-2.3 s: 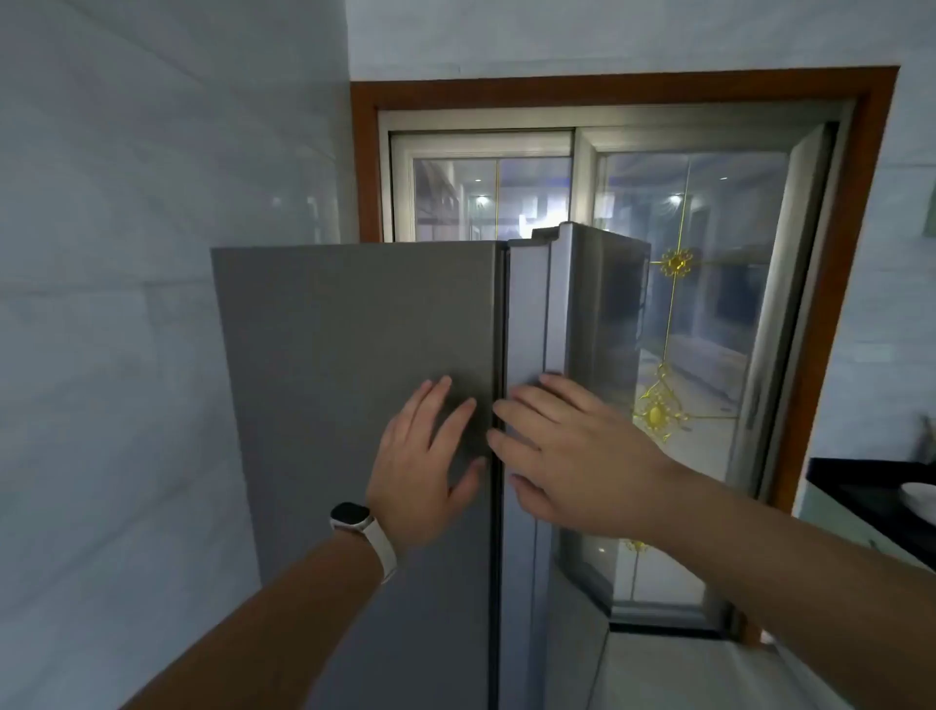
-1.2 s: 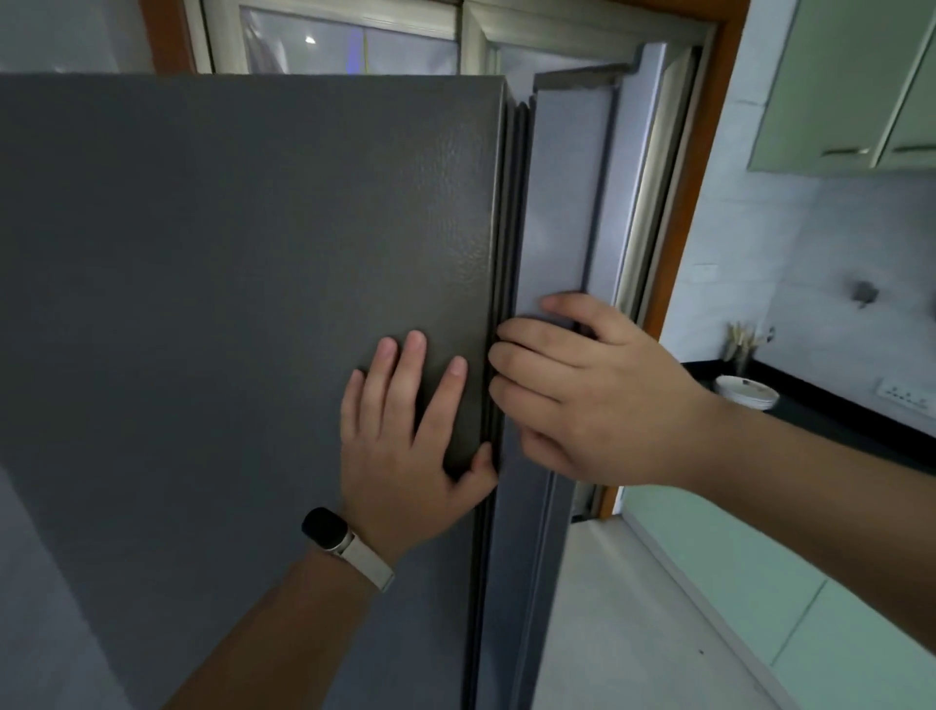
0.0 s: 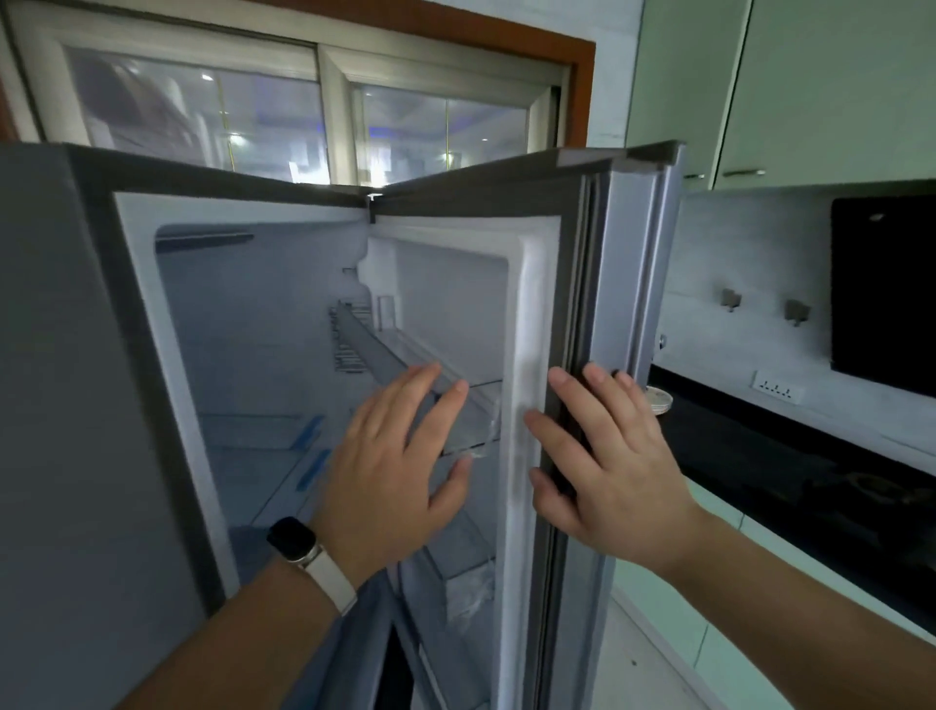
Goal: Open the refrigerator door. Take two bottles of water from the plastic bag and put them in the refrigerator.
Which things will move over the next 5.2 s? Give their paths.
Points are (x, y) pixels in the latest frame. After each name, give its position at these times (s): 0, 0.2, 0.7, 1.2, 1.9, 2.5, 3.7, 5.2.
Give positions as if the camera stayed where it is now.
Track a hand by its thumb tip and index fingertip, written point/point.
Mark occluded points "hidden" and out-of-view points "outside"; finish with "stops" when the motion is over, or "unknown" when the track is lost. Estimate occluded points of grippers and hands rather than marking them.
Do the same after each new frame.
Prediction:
grey refrigerator door: (505, 439) (552, 418) (594, 403) (568, 362) (541, 338) (526, 336) (535, 329) hidden
left hand: (459, 447)/(453, 378) (519, 430)/(520, 368) (619, 396)/(620, 342) (650, 361)/(662, 321) (632, 331)/(642, 305) (609, 318)/(617, 295) (642, 411)/(636, 391) outside
right hand: (537, 457)/(533, 403) (607, 435)/(595, 383) (685, 403)/(677, 357) (668, 377)/(680, 337) (640, 348)/(656, 311) (612, 326)/(622, 295) (690, 395)/(688, 381) unknown

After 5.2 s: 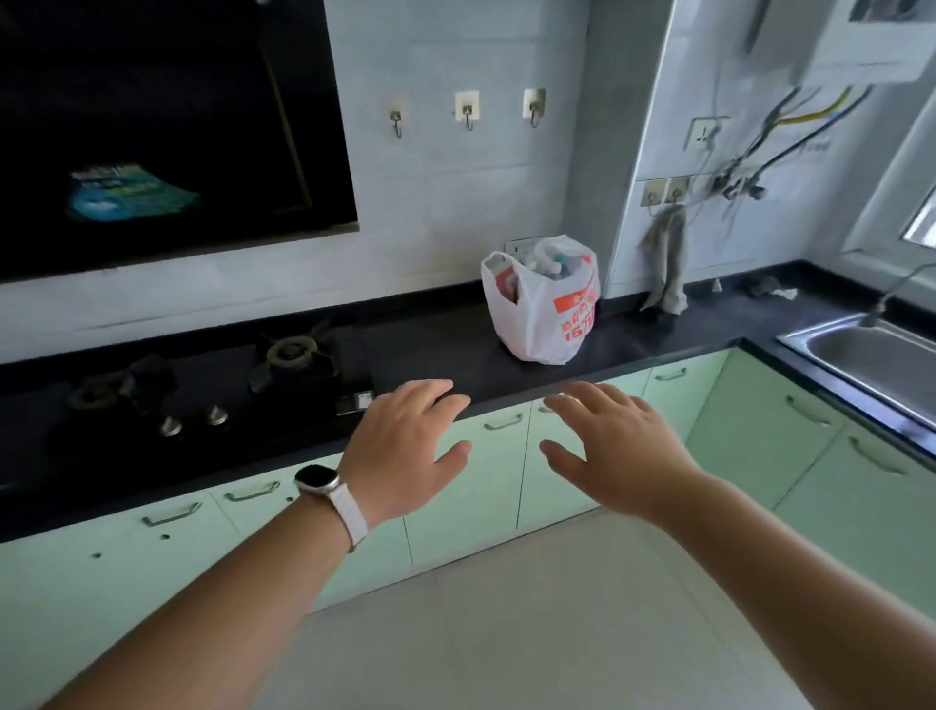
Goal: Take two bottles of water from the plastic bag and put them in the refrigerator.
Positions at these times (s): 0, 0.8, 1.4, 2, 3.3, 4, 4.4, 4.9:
white plastic bag with red print: (541, 305) (541, 305) (541, 305) (541, 305) (548, 299) (560, 326) (552, 341) (560, 323)
left hand: (462, 445)/(454, 412) (493, 307)/(492, 299) (496, 282)/(496, 266) (538, 262)/(522, 256) (535, 290)/(538, 292) (537, 321)/(537, 324) (530, 346)/(528, 342) (561, 296)/(546, 293)
right hand: (543, 443)/(547, 399) (540, 318)/(552, 297) (536, 283)/(544, 268) (563, 251)/(557, 242) (602, 241)/(600, 242) (607, 287)/(607, 292) (593, 308)/(596, 314) (603, 293)/(608, 287)

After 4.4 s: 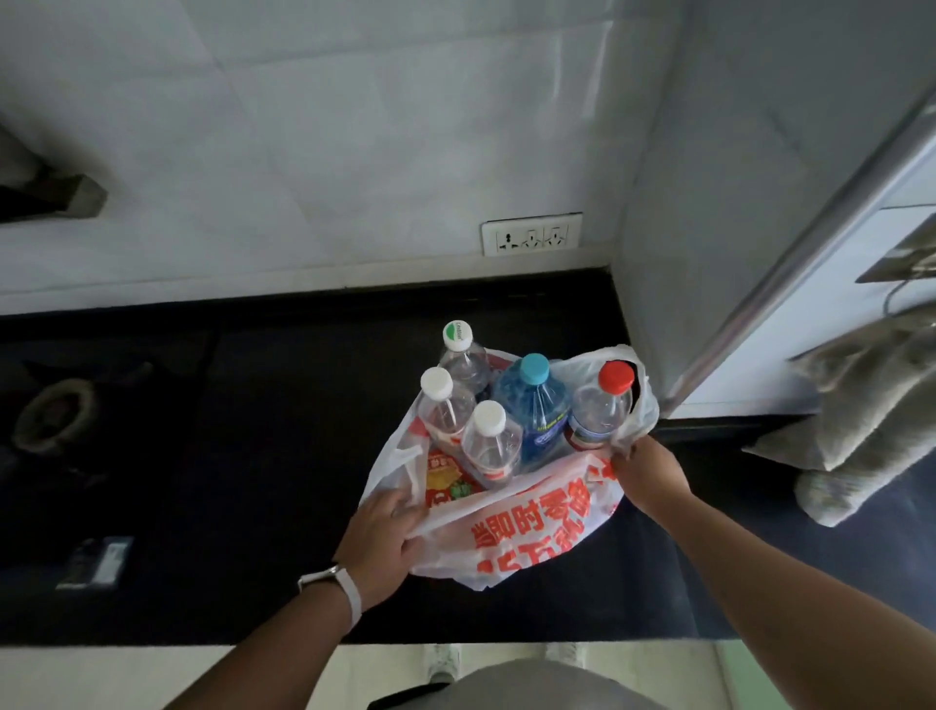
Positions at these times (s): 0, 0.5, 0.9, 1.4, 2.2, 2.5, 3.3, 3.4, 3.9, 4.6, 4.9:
white plastic bag with red print: (505, 490) (518, 480) (538, 491) (538, 491) (538, 491) (538, 491) hidden hidden hidden hidden hidden
clear water bottle with white cap: (491, 447) (491, 447) (494, 450) (500, 446) (420, 500) (197, 707) hidden hidden hidden hidden hidden
clear water bottle with red cap: (600, 410) (600, 410) (602, 410) (588, 405) (551, 401) (385, 512) outside outside outside hidden hidden
left hand: (422, 536)/(431, 511) (491, 492)/(473, 452) (532, 472)/(477, 428) (531, 454)/(491, 428) (462, 517)/(402, 468) outside/(189, 663) unknown
right hand: (619, 447)/(618, 463) (640, 454)/(666, 428) (589, 430)/(624, 378) (578, 443)/(605, 388) (528, 480)/(559, 406) (353, 634)/(374, 562) outside outside outside unknown

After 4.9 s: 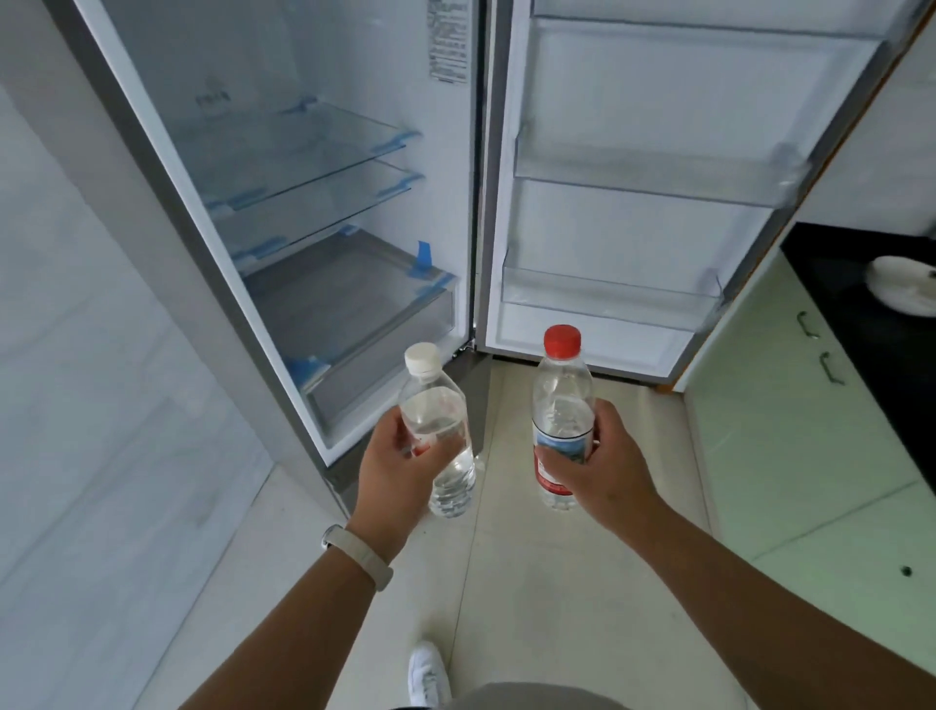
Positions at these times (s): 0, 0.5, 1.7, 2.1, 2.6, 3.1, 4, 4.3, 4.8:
clear water bottle with white cap: (437, 430) (391, 338) (269, 64) (229, 71) (226, 83) (211, 84) (180, 69) (174, 64) (173, 59)
clear water bottle with red cap: (563, 419) (513, 353) (318, 141) (290, 147) (281, 149) (265, 120) (223, 101) stops
left hand: (459, 440)/(436, 412) (411, 347)/(393, 333) (284, 76)/(251, 59) (248, 55)/(218, 65) (255, 104)/(215, 85) (259, 129)/(212, 114) (221, 116)/(185, 105) (218, 111)/(182, 101) (216, 108)/(182, 94)
right hand: (541, 456)/(566, 421) (477, 360)/(500, 330) (338, 105)/(343, 76) (290, 105)/(299, 76) (288, 128)/(292, 97) (281, 133)/(289, 114) (250, 130)/(259, 112) (242, 126)/(252, 108) (240, 123)/(250, 107)

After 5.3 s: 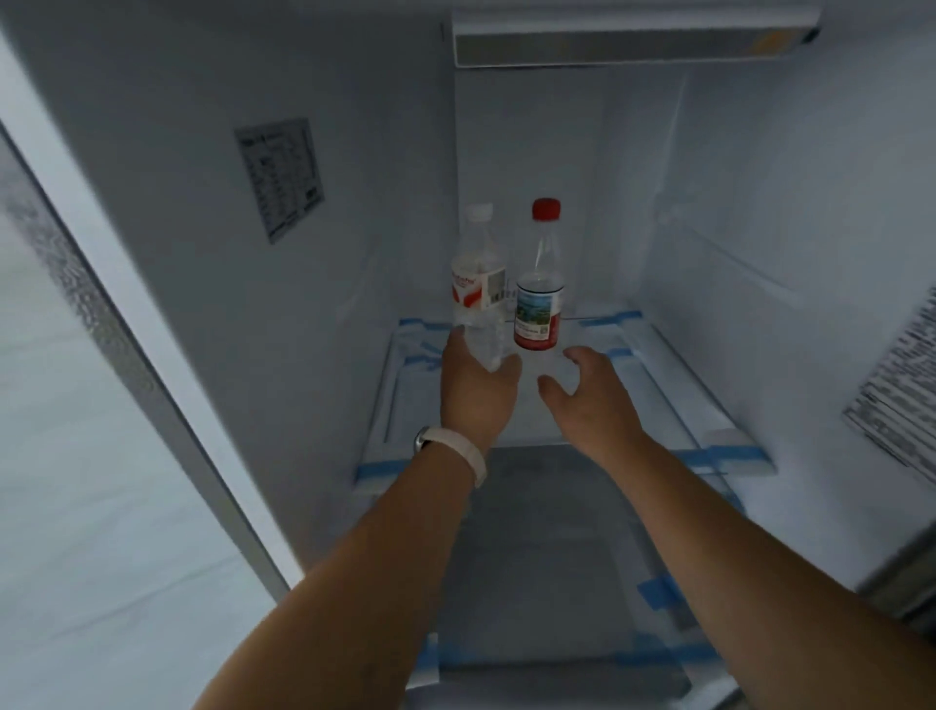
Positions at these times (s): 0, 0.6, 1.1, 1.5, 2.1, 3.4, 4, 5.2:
left hand: (510, 354)/(490, 327) (424, 684)/(423, 620) outside unknown
right hand: (540, 376)/(566, 346) (455, 624)/(462, 574) outside unknown

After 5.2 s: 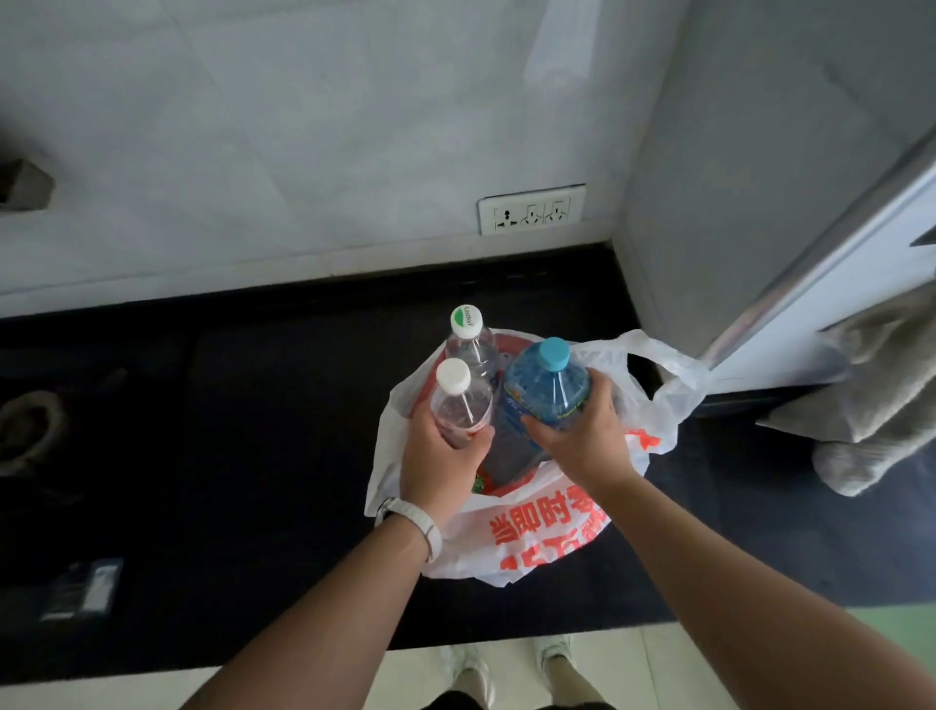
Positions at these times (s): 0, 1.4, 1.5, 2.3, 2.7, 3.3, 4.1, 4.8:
clear water bottle with white cap: (461, 407) (7, 701) outside hidden hidden hidden hidden hidden
large blue bottle with blue cap: (543, 398) (230, 608) outside outside outside hidden hidden hidden
left hand: (491, 428)/(455, 391) outside/(27, 653) outside unknown
right hand: (527, 425)/(574, 371) (225, 658)/(231, 540) outside/(77, 662) outside outside unknown

